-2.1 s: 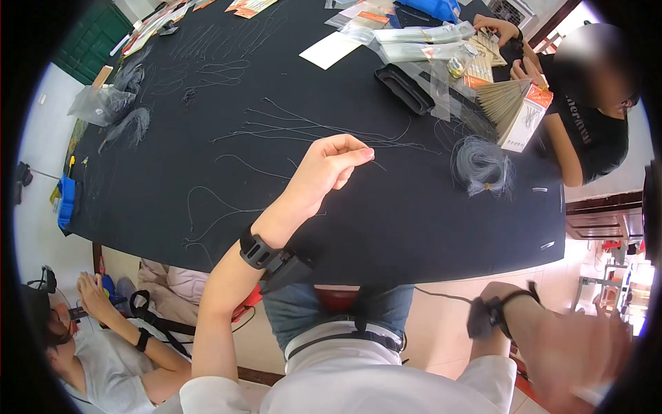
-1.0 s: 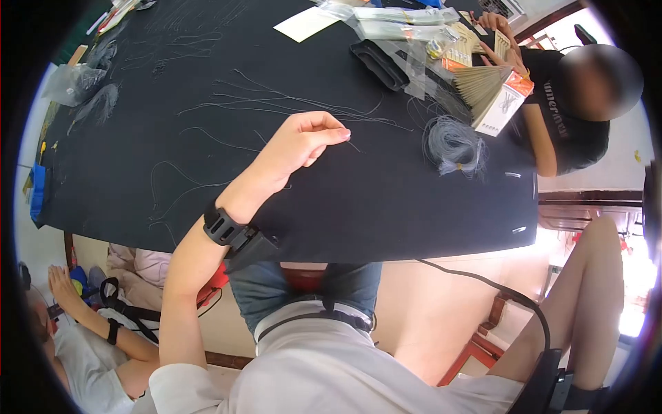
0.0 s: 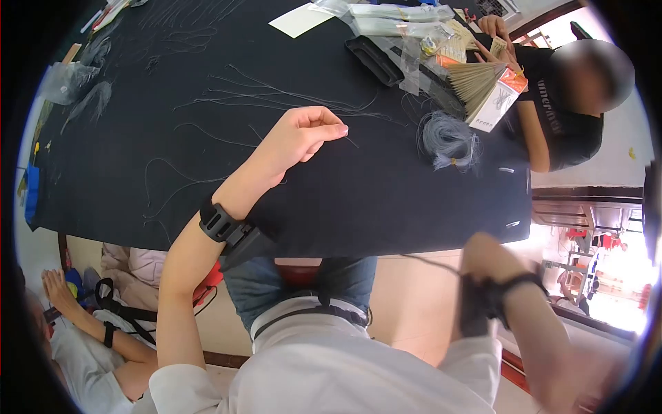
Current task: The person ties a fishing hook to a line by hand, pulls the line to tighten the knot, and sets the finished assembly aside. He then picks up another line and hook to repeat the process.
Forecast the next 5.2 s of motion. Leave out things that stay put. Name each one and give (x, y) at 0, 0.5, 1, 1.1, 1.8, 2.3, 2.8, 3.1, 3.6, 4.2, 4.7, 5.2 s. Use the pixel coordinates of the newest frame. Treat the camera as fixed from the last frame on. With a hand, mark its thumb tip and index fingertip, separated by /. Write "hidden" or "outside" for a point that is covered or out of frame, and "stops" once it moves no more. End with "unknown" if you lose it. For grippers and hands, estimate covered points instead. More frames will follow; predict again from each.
thin gray fishing line: (352, 141) (345, 128) (346, 134) (345, 135) (346, 136) (351, 134) (355, 138) (356, 135) (350, 131) (349, 134) (356, 134) (354, 129)
left hand: (344, 127)/(343, 134) (341, 121)/(339, 128) (339, 132)/(337, 137) (340, 133)/(338, 138) (339, 139)/(339, 139) (344, 139)/(345, 137) (354, 140)/(351, 141) (355, 137)/(353, 137) (348, 129)/(347, 134) stops
right hand: (612, 270)/(617, 217) (344, 137)/(335, 148) (352, 129)/(343, 150) (351, 129)/(344, 150) (353, 130)/(349, 144) (358, 132)/(353, 145) (362, 136)/(354, 147) (364, 136)/(355, 146) (358, 136)/(352, 144) (354, 138)/(352, 143) (361, 131)/(356, 135) (363, 133)/(357, 128)

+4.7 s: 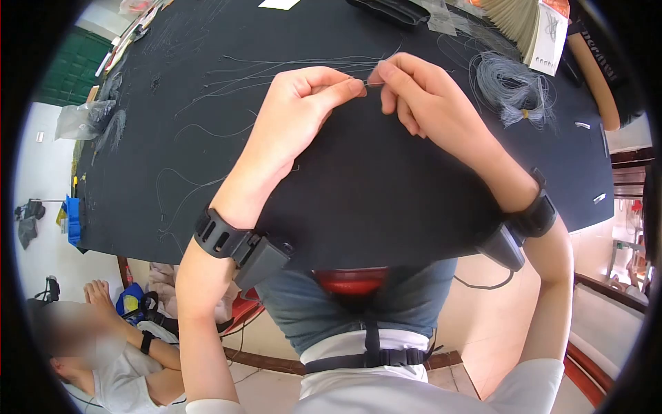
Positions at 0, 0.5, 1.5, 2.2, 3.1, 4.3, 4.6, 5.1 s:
thin gray fishing line: (373, 85) (366, 75) (367, 76) (364, 74) (316, 160) (364, 79) stops
small metal fishing hook: (365, 84) hidden hidden (362, 74) (380, 79) hidden hidden hidden
right hand: (379, 77)/(378, 89) (379, 77)/(372, 76) (378, 78)/(372, 74) (379, 73)/(371, 70) (352, 150)/(342, 164) (373, 71)/(370, 90) stops

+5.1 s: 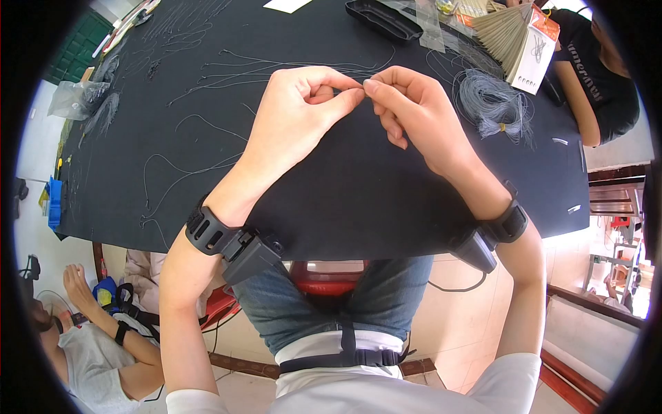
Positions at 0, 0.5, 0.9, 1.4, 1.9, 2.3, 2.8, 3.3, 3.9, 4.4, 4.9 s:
thin gray fishing line: (363, 86) (366, 86) (364, 86) (247, 154) (286, 98) (399, 85) (403, 88) (400, 89) (393, 69) (386, 106) (384, 100)
small metal fishing hook: hidden hidden hidden hidden hidden (370, 117) (366, 127) (352, 129) hidden hidden hidden
left hand: (357, 93)/(357, 94) (359, 94)/(359, 91) (356, 92)/(356, 94) (383, 123)/(383, 120) (402, 145)/(400, 142) (371, 117)/(368, 118) (363, 126)/(364, 128) (347, 129)/(348, 129) (347, 82)/(347, 81) (366, 112)/(376, 96) (364, 110)/(375, 95)
right hand: (370, 82)/(367, 98) (375, 83)/(378, 108) (378, 78)/(372, 101) (357, 105)/(326, 159) (380, 83)/(365, 77) (452, 42)/(452, 33) (462, 38)/(470, 30) (476, 35)/(483, 28) (452, 34)/(447, 11) (412, 92)/(389, 41) (405, 101)/(383, 53)

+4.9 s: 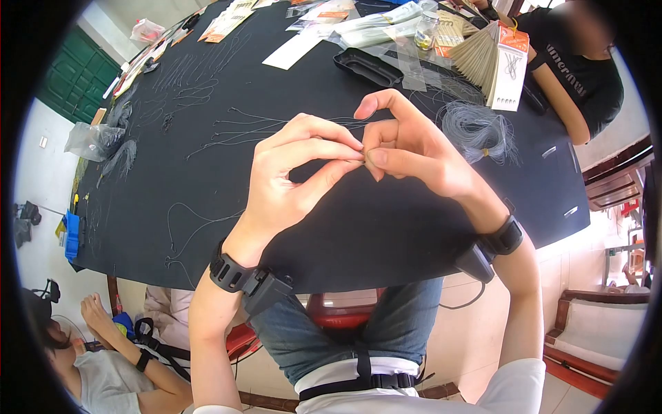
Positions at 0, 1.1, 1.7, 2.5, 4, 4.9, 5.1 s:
thin gray fishing line: (364, 157) (360, 170) (358, 174) (372, 193) (372, 193) (354, 190) (350, 189)
small metal fishing hook: hidden (359, 152) (351, 142) (364, 162) (365, 162) (347, 137) (348, 140)
left hand: (350, 166)/(356, 155) (344, 158)/(351, 150) (339, 150)/(346, 140) (350, 171)/(357, 161) (353, 167)/(359, 160) (335, 145)/(342, 138) (335, 145)/(345, 136)
right hand: (379, 157)/(359, 117) (371, 144)/(370, 151) (365, 143)/(367, 150) (366, 142)/(372, 148) (368, 133)/(371, 142) (353, 160)/(361, 162) (354, 167)/(362, 168)

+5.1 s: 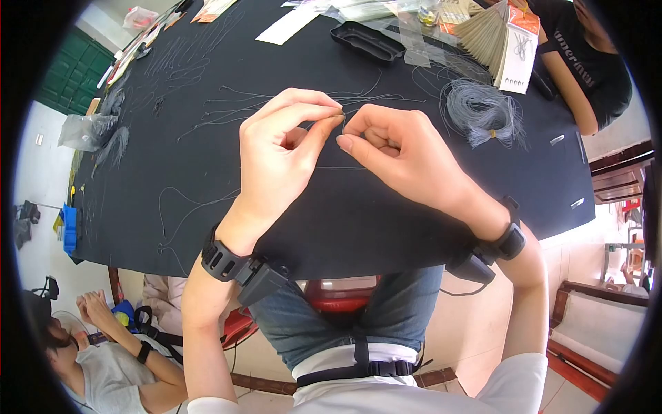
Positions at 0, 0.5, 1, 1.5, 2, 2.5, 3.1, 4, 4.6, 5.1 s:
thin gray fishing line: (346, 168) (366, 155) (369, 167) (376, 157) (373, 156) (357, 166) (356, 163) (380, 150) (378, 157) (386, 148)
small metal fishing hook: (343, 114) (355, 128) (364, 139) (369, 140) (366, 135) (345, 116) (340, 117) (369, 143) (367, 142) (374, 146)
left hand: (330, 119)/(340, 110) (344, 132)/(348, 127) (352, 139)/(354, 134) (355, 145)/(362, 137) (353, 140)/(359, 131) (331, 121)/(339, 112) (329, 117)/(333, 111) (354, 142)/(361, 139) (353, 142)/(360, 139) (361, 146)/(366, 142)
right hand: (350, 144)/(360, 144) (367, 121)/(367, 127) (362, 123)/(355, 132) (369, 108)/(358, 112) (368, 106)/(358, 111) (358, 124)/(346, 133) (362, 122)/(357, 125) (378, 96)/(367, 107) (365, 113)/(361, 128) (375, 93)/(371, 109)

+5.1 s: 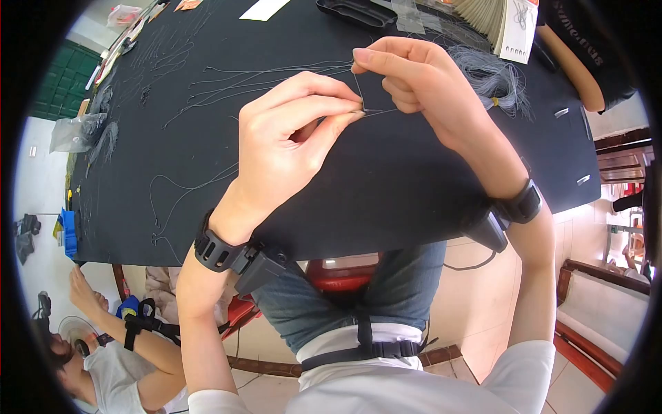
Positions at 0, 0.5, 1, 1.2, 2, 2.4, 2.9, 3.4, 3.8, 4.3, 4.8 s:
thin gray fishing line: (378, 113) (343, 123) (335, 122) (343, 118) (374, 118) (368, 129) (376, 119) (369, 122) (367, 121) (370, 129) (378, 124)
small metal fishing hook: (364, 111) (331, 78) (312, 71) (325, 78) (362, 111) (363, 112) (365, 113) (351, 99) (346, 94) (356, 104) (366, 114)
left hand: (349, 111)/(354, 107) (317, 84)/(321, 75) (303, 74)/(306, 68) (313, 82)/(315, 76) (347, 110)/(354, 105) (345, 111)/(349, 104) (348, 113)/(356, 109) (338, 102)/(343, 97) (333, 99)/(337, 95) (339, 105)/(345, 102) (351, 115)/(356, 109)
right hand: (361, 54)/(360, 73) (345, 93)/(355, 100) (341, 100)/(355, 109) (345, 88)/(352, 102) (357, 64)/(351, 82) (346, 96)/(341, 110) (354, 59)/(349, 77) (366, 73)/(362, 91) (365, 80)/(366, 100) (356, 102)/(358, 116) (355, 78)/(348, 95)

